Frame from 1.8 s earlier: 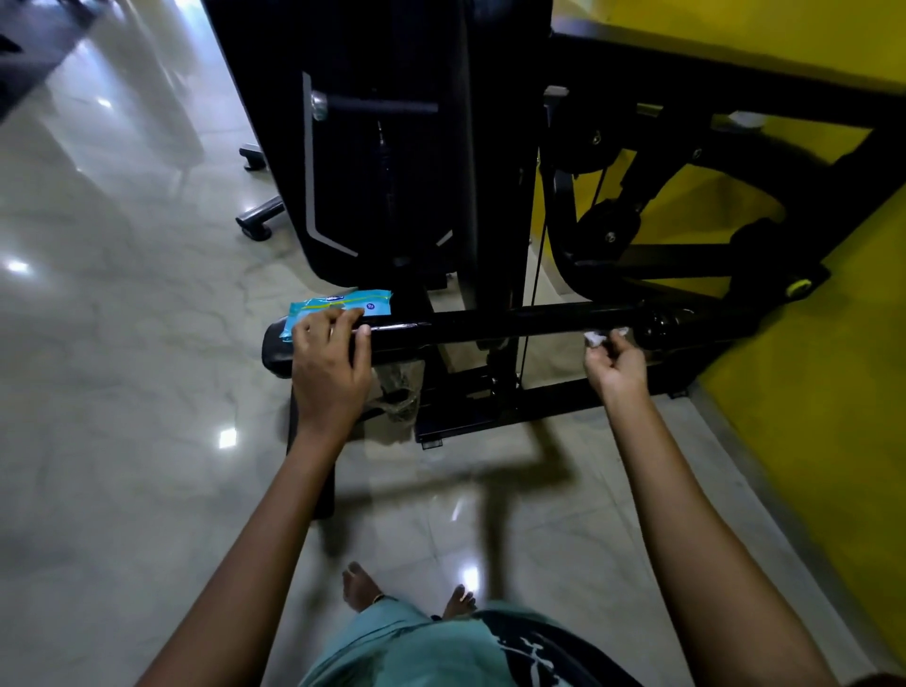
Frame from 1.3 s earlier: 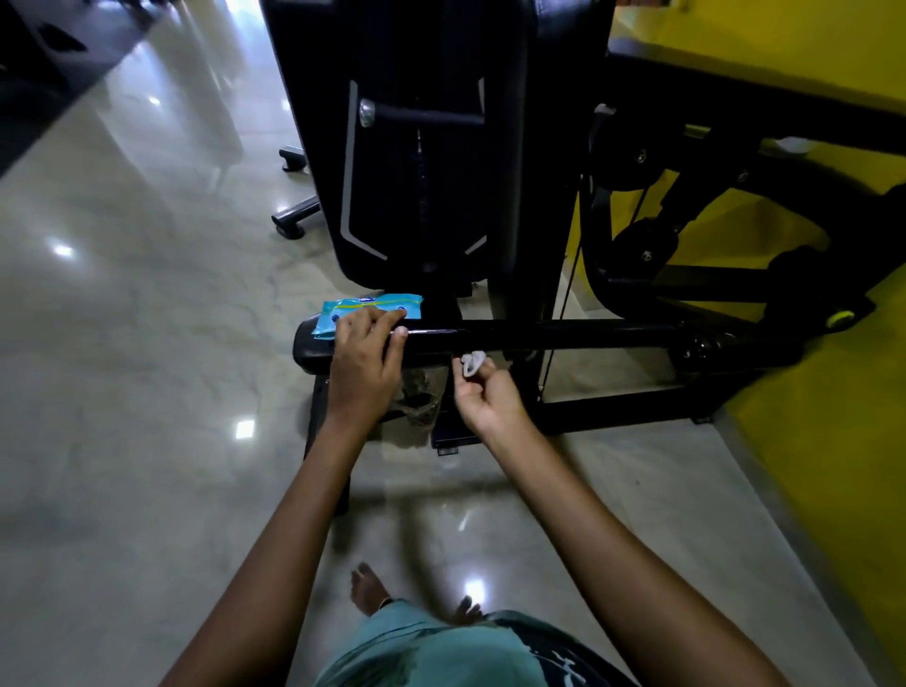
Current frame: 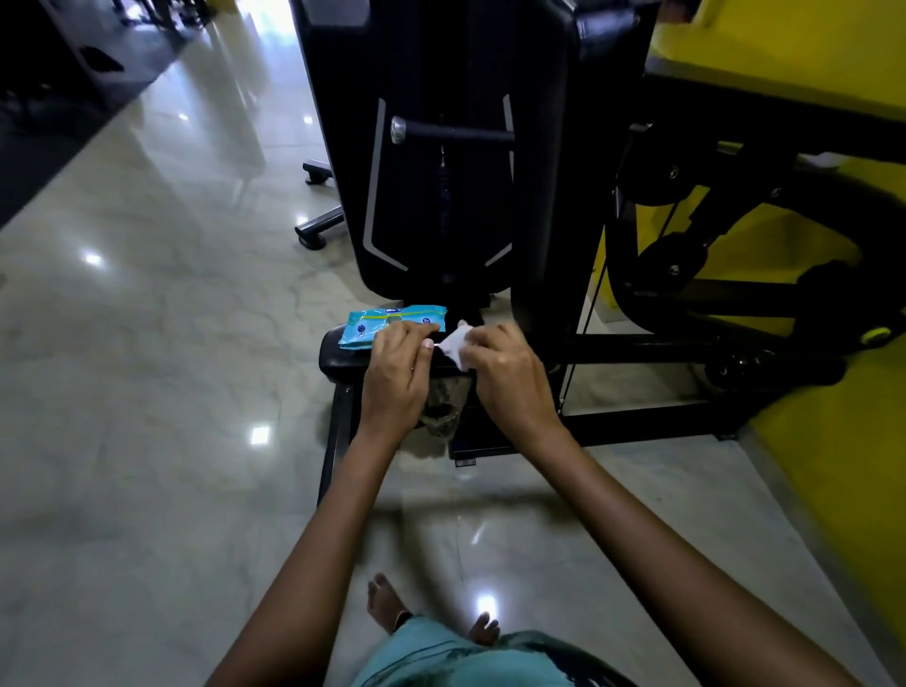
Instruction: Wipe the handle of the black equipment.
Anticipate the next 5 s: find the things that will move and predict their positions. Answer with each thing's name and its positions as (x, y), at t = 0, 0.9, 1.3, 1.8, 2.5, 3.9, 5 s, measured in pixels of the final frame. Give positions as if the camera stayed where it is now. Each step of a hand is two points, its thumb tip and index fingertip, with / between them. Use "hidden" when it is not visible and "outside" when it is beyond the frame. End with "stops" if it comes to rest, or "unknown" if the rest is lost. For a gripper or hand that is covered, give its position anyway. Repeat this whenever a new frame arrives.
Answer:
crumpled white wet wipe: (456, 344) (464, 339) (487, 333) (486, 328) (514, 331) (540, 344) (554, 343)
left hand: (425, 336)/(437, 330) (432, 340)/(434, 328) (434, 341)/(425, 316) (449, 342)/(436, 333) (452, 344)/(438, 328) (481, 350)/(458, 323) (516, 372)/(501, 331)
right hand: (474, 362)/(469, 365) (477, 345)/(471, 346) (501, 341)/(494, 336) (496, 354)/(484, 347) (522, 336)/(522, 320) (548, 354)/(545, 342) (562, 358)/(557, 343)

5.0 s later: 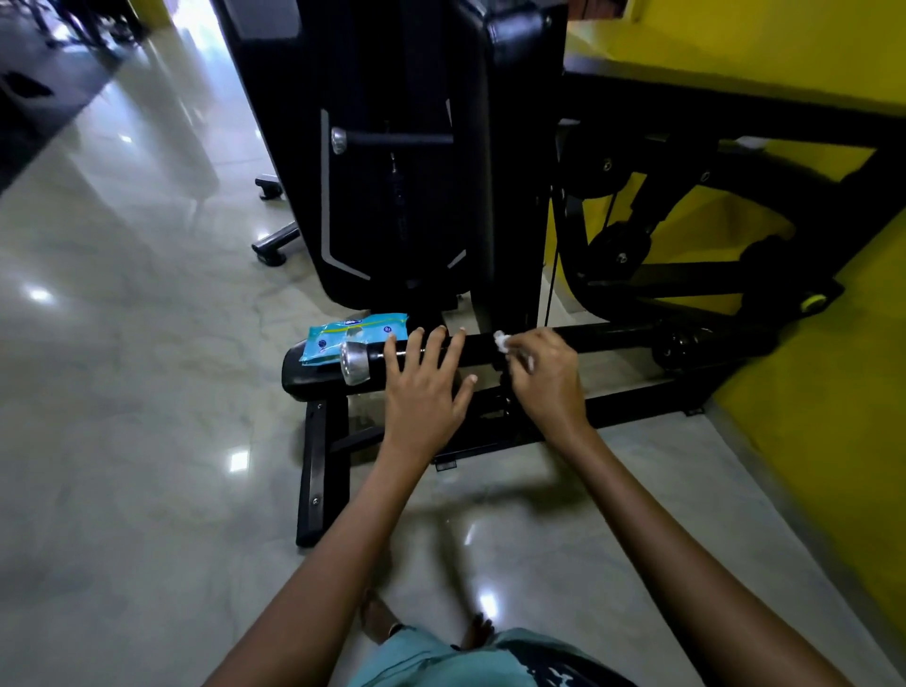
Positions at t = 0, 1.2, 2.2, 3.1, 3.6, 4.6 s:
crumpled white wet wipe: (503, 341) (538, 327) (545, 333) (590, 324) (596, 327) (626, 318)
left hand: (469, 373)/(451, 334) (515, 362)/(491, 317) (510, 373)/(488, 330) (542, 384)/(525, 330) (570, 352)/(550, 303) (557, 385)/(533, 330)
right hand: (512, 355)/(505, 341) (547, 332)/(544, 327) (557, 345)/(550, 336) (598, 329)/(592, 318) (603, 340)/(595, 327) (642, 334)/(632, 321)

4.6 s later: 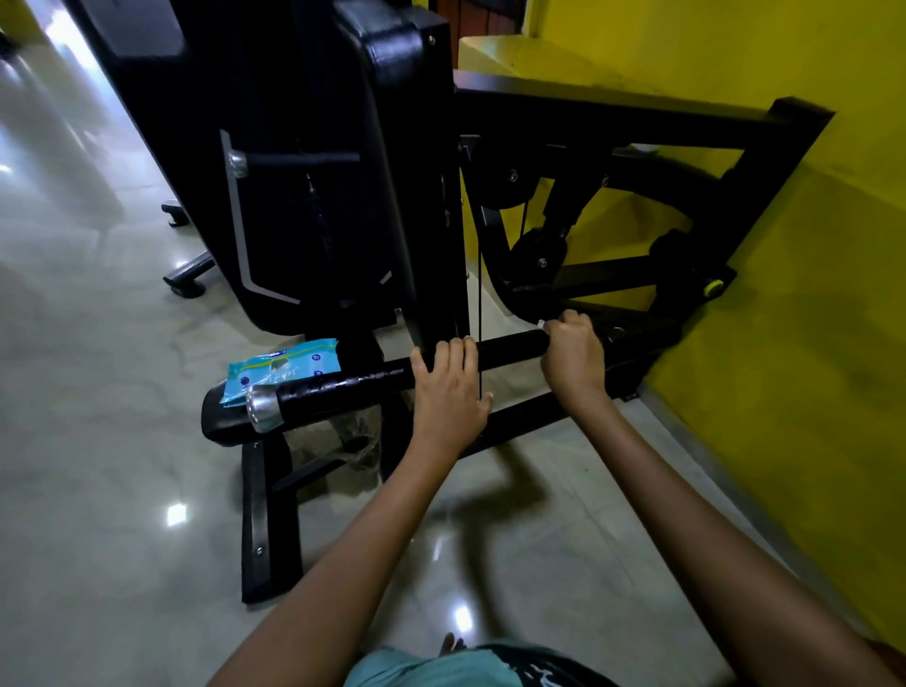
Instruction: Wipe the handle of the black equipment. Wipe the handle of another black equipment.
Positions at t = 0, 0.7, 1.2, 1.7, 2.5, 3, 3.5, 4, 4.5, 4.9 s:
crumpled white wet wipe: (545, 326) (484, 341) (453, 342) (398, 366) (347, 370) (272, 397) (103, 429) outside outside outside
left hand: (487, 400)/(457, 347) (445, 401)/(418, 351) (333, 407)/(284, 378) (325, 413)/(290, 376) (288, 449)/(277, 376) (254, 476)/(251, 373) (110, 489)/(103, 454) outside outside outside
right hand: (561, 340)/(551, 328) (499, 345)/(486, 334) (471, 347)/(459, 333) (411, 375)/(401, 359) (360, 379)/(355, 362) (284, 405)/(277, 396) (107, 434)/(115, 424) outside outside outside

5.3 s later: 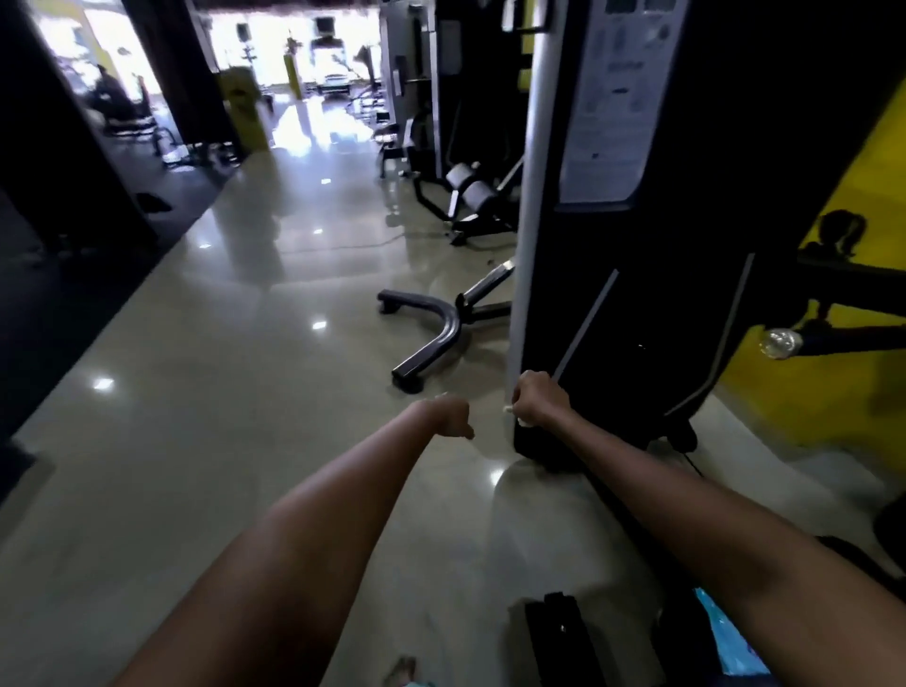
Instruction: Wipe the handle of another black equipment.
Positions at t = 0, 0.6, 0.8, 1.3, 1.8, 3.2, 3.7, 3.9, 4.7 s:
crumpled white wet wipe: (510, 409) (638, 319) (699, 300) (853, 300) outside outside (904, 321) outside outside
left hand: (472, 433)/(456, 426) (593, 341)/(584, 340) (653, 322)/(647, 322) (812, 287)/(808, 288) outside outside stops
right hand: (511, 407)/(516, 407) (647, 321)/(650, 329) (708, 299)/(710, 308) (866, 303)/(856, 303) outside outside outside outside outside

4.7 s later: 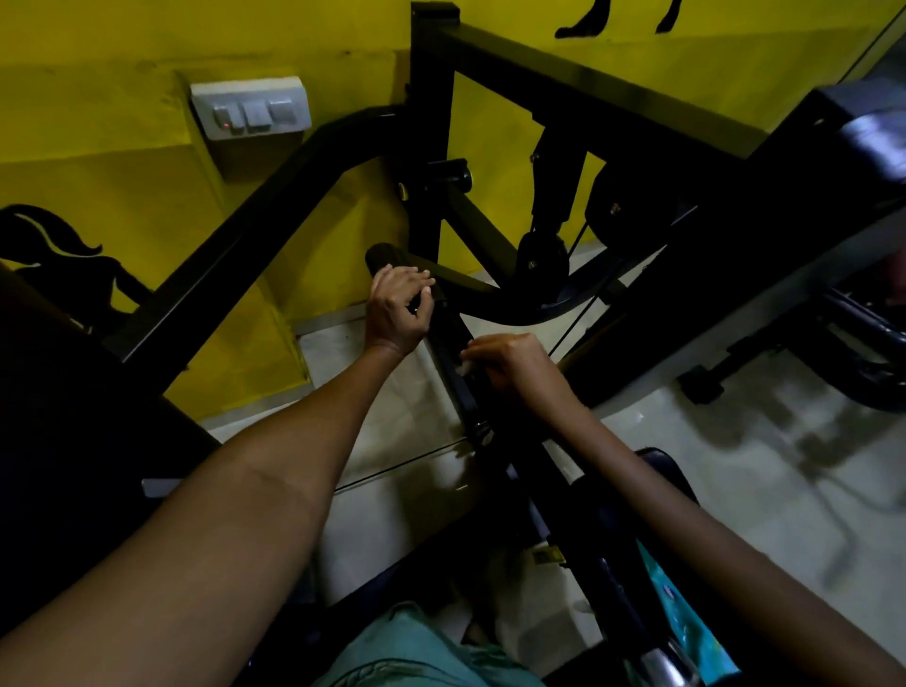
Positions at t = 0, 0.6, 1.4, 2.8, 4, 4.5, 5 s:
crumpled white wet wipe: (464, 367) (491, 382) (487, 382) (507, 407) (508, 421) (510, 460) (526, 451)
left hand: (421, 283)/(426, 284) (438, 285)/(426, 288) (447, 291)/(440, 286) (446, 291)/(442, 286) (445, 292)/(440, 286) (446, 292)/(439, 288) (503, 376)/(504, 362)
right hand: (473, 367)/(462, 356) (506, 382)/(491, 374) (500, 374)/(486, 365) (517, 393)/(501, 375) (520, 419)/(508, 411) (528, 464)/(515, 454) (540, 450)/(525, 439)

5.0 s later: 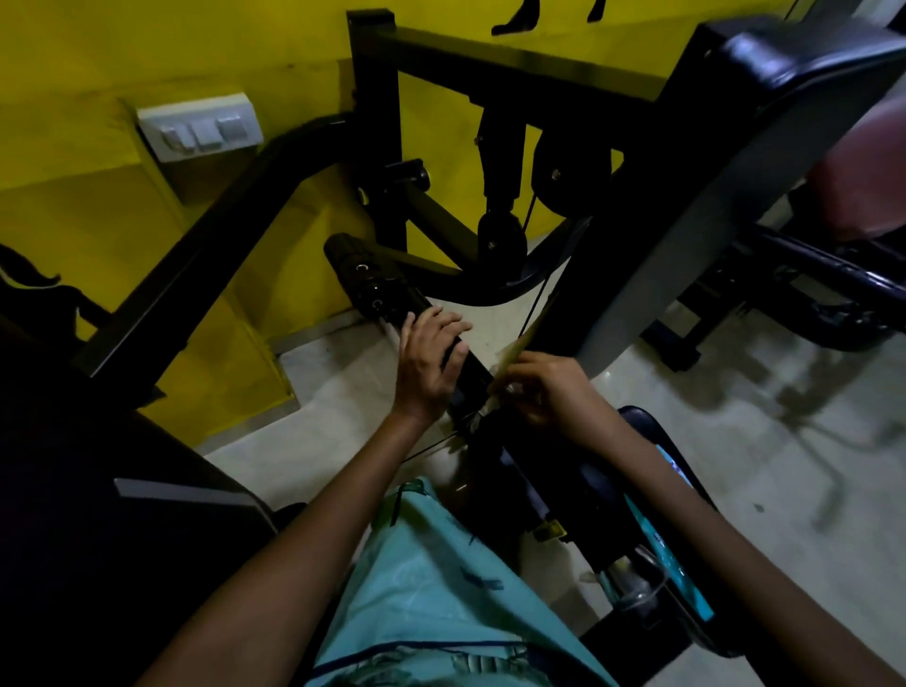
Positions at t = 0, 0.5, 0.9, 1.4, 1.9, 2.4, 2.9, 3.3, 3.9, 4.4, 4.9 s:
crumpled white wet wipe: (491, 401) (483, 420) (496, 435) (521, 449) (532, 446) (530, 480) (563, 491) (576, 496) (577, 515) (629, 573) (613, 568)
left hand: (462, 335)/(466, 328) (456, 331)/(464, 328) (458, 335)/(466, 328) (471, 361)/(480, 354) (469, 360)/(482, 355) (467, 361)/(481, 354) (468, 361)/(482, 355) (469, 361)/(483, 355) (493, 369)/(478, 360) (493, 366)/(484, 367) (495, 366)/(486, 367)
right hand: (504, 398)/(488, 390) (497, 415)/(482, 409) (508, 444)/(490, 435) (540, 452)/(524, 442) (546, 445)/(529, 438) (548, 490)/(533, 480) (587, 494)/(570, 487) (598, 495)/(582, 488) (588, 559)/(566, 547) (656, 569)/(631, 555) (629, 590)/(601, 570)

